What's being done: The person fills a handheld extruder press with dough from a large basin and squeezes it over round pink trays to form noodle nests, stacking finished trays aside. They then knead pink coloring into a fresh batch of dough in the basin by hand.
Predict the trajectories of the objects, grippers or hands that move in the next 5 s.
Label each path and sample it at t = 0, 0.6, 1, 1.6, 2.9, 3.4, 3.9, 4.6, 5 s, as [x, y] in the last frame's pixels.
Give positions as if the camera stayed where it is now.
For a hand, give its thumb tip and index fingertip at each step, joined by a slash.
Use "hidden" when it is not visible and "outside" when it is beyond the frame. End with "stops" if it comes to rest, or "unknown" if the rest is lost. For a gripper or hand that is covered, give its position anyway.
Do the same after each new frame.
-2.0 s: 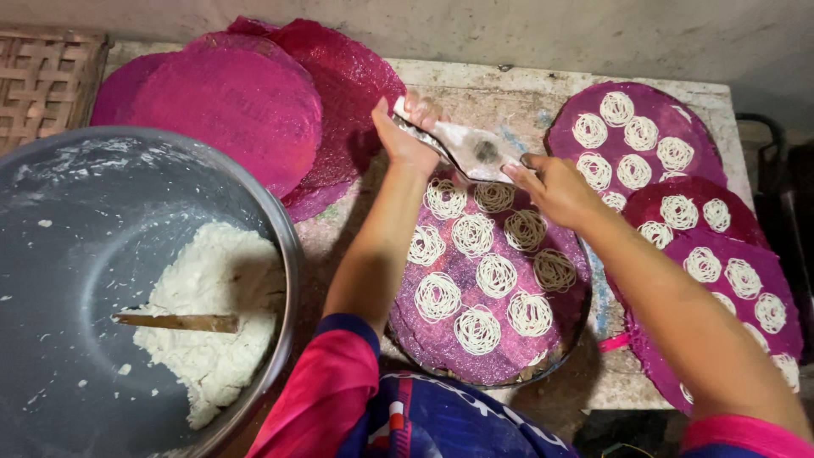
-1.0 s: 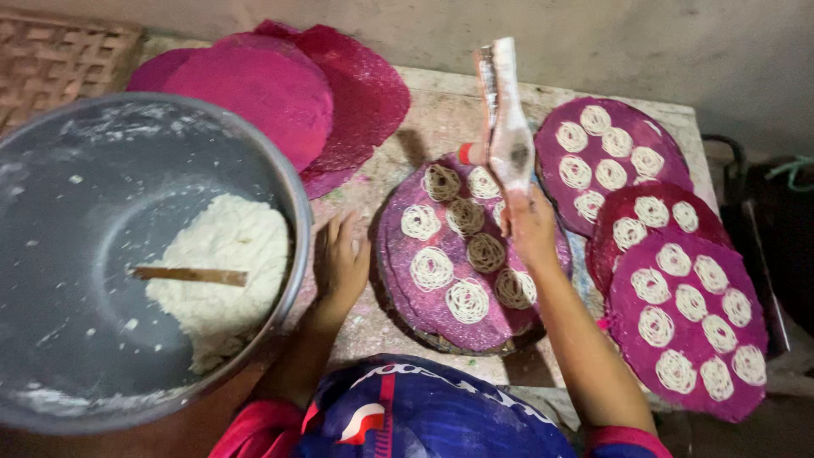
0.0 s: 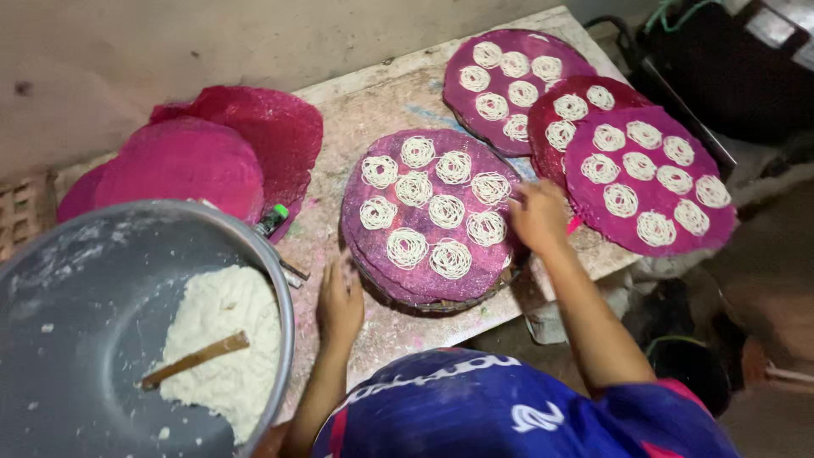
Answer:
round pink mesh tray with noodle nests: [430, 216] [430, 216] [433, 215] [584, 199] hidden hidden [569, 204] stops
large gray basin: [134, 343] [134, 343] [134, 343] [134, 343] [151, 341] [168, 338] [172, 338] [310, 269] [387, 261]
lump of dough: [219, 343] [219, 343] [219, 343] [219, 343] [219, 343] [219, 343] [219, 343] [319, 303] [390, 292]
flat wooden stick: [196, 360] [196, 360] [196, 360] [196, 360] [216, 329] [222, 333] [294, 229] [420, 236] [420, 236]
left hand: [354, 276]/[348, 253] [334, 234]/[320, 227] [330, 222]/[323, 206] [475, 139]/[478, 121] [95, 448]/[84, 420] [61, 425]/[54, 395] [45, 405]/outside [175, 286]/[149, 256] [178, 308]/[179, 297]
right hand: [506, 201]/[513, 188] [495, 213]/[507, 207] [493, 194]/[506, 184] [671, 183]/[687, 169] [266, 300]/[256, 291] [299, 300]/[255, 288] [370, 252]/[356, 233] [447, 279]/[449, 252] [480, 291]/[490, 262]

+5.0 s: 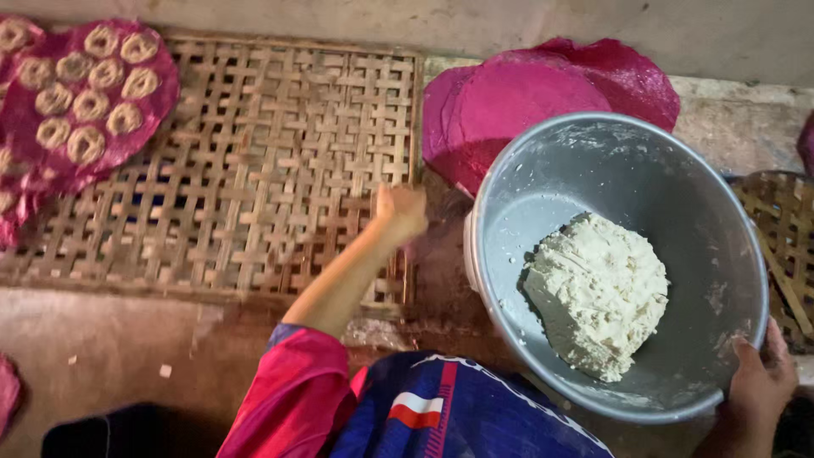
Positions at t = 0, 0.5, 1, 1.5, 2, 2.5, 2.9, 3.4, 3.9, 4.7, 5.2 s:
large gray basin: [621, 267] [597, 264] [588, 252] stops
plastic packet of pink coloring: hidden [413, 198] [658, 267] [693, 372] [667, 369] [675, 364] [680, 364] [686, 359] [693, 366] [693, 372] [708, 300]
left hand: [415, 222]/[412, 211] [410, 191]/[403, 180] [655, 261]/[698, 202] [673, 410]/[695, 424] [670, 395]/[699, 417] [684, 390]/[712, 410] [688, 388]/[716, 401] [698, 390]/[724, 402] [703, 398]/[724, 410] [696, 417]/[713, 421] [647, 329]/[652, 312]
right hand: [739, 342]/[764, 320] [709, 307]/[763, 294] [616, 259]/[619, 234] [655, 314]/[651, 318] [622, 321]/[626, 332] [630, 310]/[634, 324] [632, 316]/[636, 328] [639, 312]/[647, 329] [643, 320]/[647, 333] [655, 322]/[657, 331] [715, 290]/[719, 287]

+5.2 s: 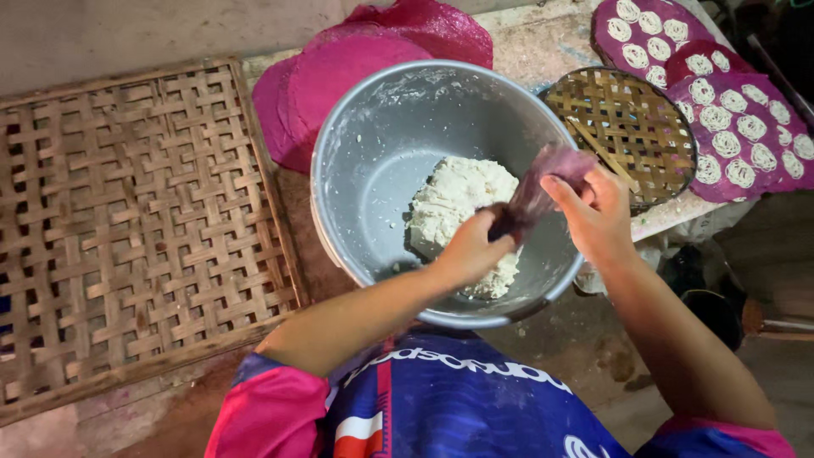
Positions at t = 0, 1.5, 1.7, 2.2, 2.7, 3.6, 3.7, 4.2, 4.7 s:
large gray basin: [449, 193] [446, 202] [438, 207] [417, 201] [428, 201] [430, 198] [429, 199] [436, 196] [435, 195]
lump of dough: [460, 216] [460, 216] [460, 216] [451, 239] [442, 230] [452, 241] [452, 244] [435, 243] [461, 251]
plastic packet of pink coloring: [537, 193] [257, 208] stops
left hand: [518, 238]/[520, 222] [373, 287]/[328, 257] [361, 291]/[319, 255] [305, 262]/[283, 223] [312, 260]/[290, 221] stops
right hand: [549, 184]/[552, 180] [502, 154]/[504, 168] [467, 136]/[464, 167] [484, 278]/[444, 263] [443, 232]/[432, 240] [506, 286]/[473, 292] [500, 298]/[479, 289] [445, 249]/[425, 251] [445, 306]/[422, 305]

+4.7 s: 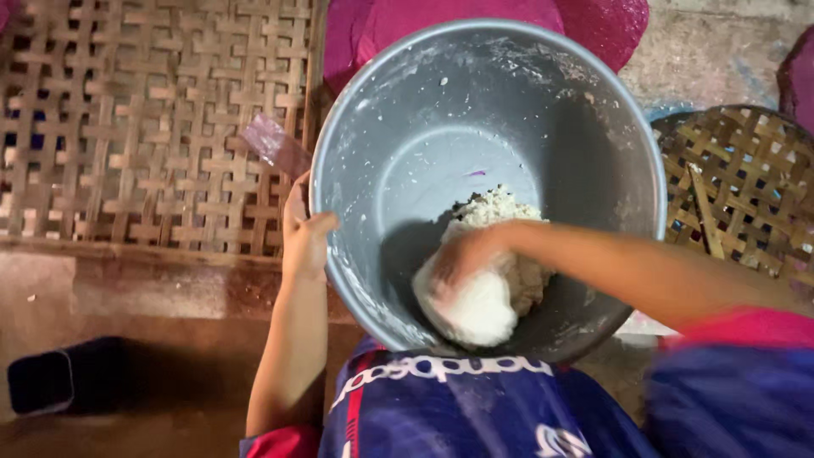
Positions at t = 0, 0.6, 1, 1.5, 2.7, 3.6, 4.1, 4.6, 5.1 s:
large gray basin: [488, 191] [502, 200] [504, 194] [509, 200] [529, 197] [524, 199] [519, 204] stops
lump of dough: [483, 274] [435, 243] [446, 241] [464, 266] [475, 269] [466, 237] [471, 261] [463, 247] [461, 238]
left hand: [332, 220]/[324, 169] [376, 114]/[380, 68] [346, 224]/[335, 165] [350, 214]/[343, 151] [369, 200]/[363, 138] [374, 198]/[367, 138] [366, 208]/[363, 144] [364, 206]/[360, 142] [366, 200]/[359, 142]
right hand: [445, 314]/[425, 298] [431, 249]/[416, 210] [391, 161]/[389, 171] [471, 311]/[476, 240] [482, 299]/[449, 258] [487, 139]/[460, 157] [484, 323]/[477, 276] [448, 230]/[447, 193] [440, 235]/[455, 221]

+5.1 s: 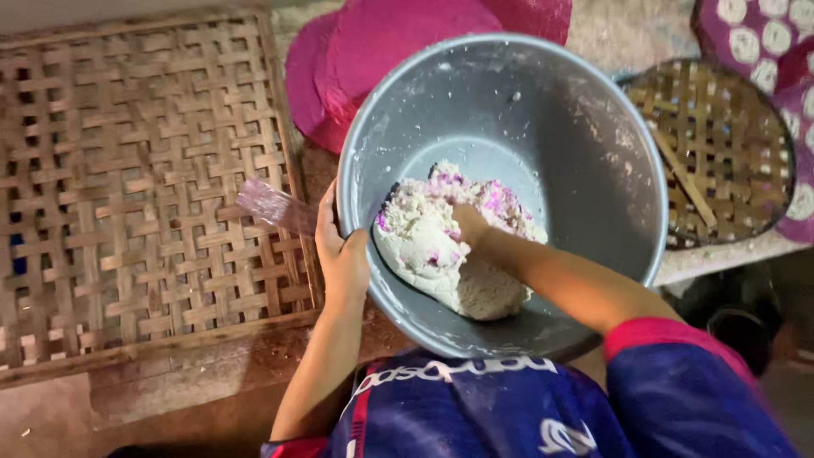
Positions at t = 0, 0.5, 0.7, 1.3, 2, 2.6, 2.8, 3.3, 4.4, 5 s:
lump of dough: [455, 242] [459, 244] [451, 257] [447, 243] [451, 243] [452, 249] [471, 267] [455, 246] [461, 245] [481, 262]
right hand: [436, 245]/[447, 228] [454, 161]/[433, 172] [392, 210]/[380, 216] [426, 206]/[408, 172] [424, 261]/[414, 236] [375, 186]/[368, 207] [438, 278]/[407, 256] [418, 207]/[409, 174] [504, 160]/[483, 182] [504, 303]/[488, 263]

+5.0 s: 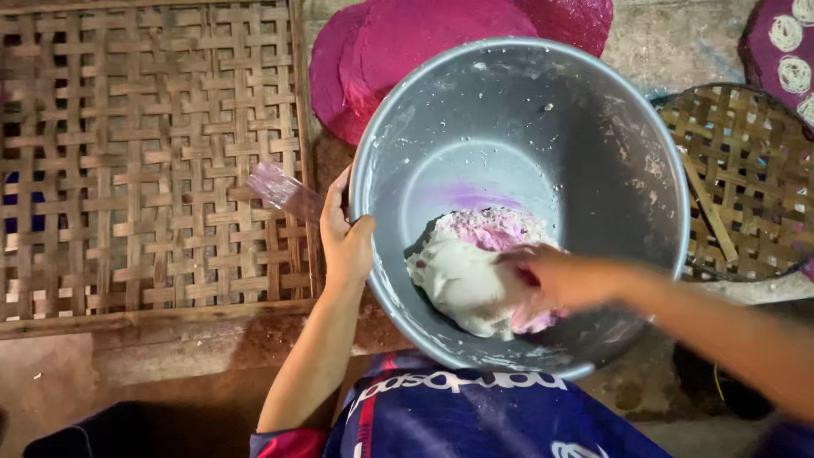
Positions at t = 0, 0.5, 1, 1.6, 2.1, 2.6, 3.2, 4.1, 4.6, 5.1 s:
lump of dough: [486, 271] [468, 248] [468, 246] [469, 246] [486, 269] [474, 247] [469, 242] [468, 268] [460, 242] [462, 244]
left hand: [367, 221]/[357, 166] [365, 217]/[355, 160] [363, 218]/[356, 162] [368, 218]/[356, 163] [362, 222]/[353, 168] [362, 214]/[354, 160] [360, 213]/[353, 161] [361, 204]/[353, 154] [364, 197]/[355, 147] [368, 200]/[357, 152]
right hand: [503, 316]/[493, 273] [441, 219]/[427, 171] [431, 227]/[436, 223] [423, 171]/[400, 177] [488, 321]/[490, 252] [433, 243]/[423, 202] [458, 283]/[444, 253] [465, 304]/[448, 279] [438, 265]/[421, 246] [457, 149]/[424, 174]

